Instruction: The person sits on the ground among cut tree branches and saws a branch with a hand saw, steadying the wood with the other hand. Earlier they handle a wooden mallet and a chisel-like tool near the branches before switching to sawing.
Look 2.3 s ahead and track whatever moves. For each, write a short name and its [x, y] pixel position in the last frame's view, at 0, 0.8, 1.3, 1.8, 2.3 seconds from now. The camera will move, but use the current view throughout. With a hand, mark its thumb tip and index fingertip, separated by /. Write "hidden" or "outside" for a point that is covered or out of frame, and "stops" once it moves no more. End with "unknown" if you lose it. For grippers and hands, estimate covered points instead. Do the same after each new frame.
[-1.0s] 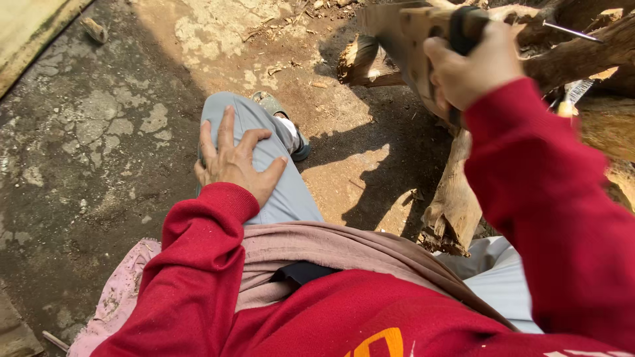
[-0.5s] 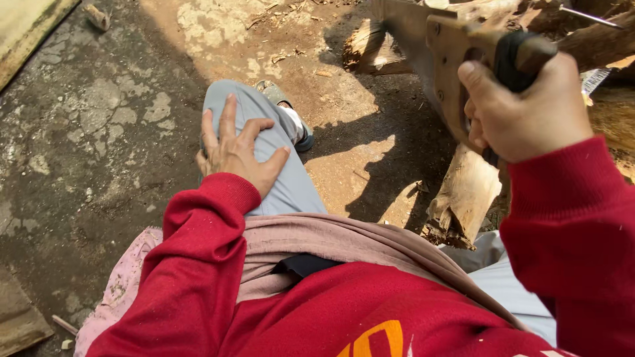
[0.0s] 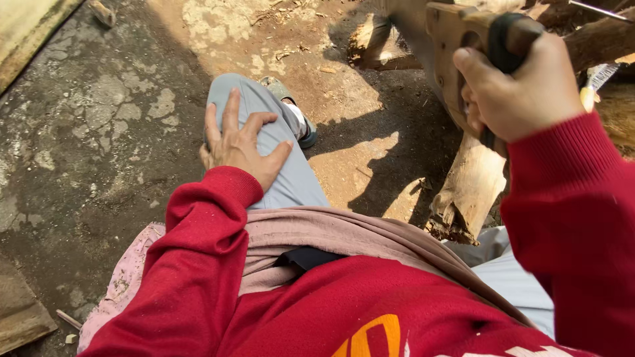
hand saw with wooden handle: [451, 52] [466, 60] [459, 59] [417, 43] [409, 36]
right hand: [464, 56]/[466, 65] [477, 61]/[482, 70] [470, 59]/[472, 57] [423, 11]/[423, 23] [411, 5]/[407, 29]

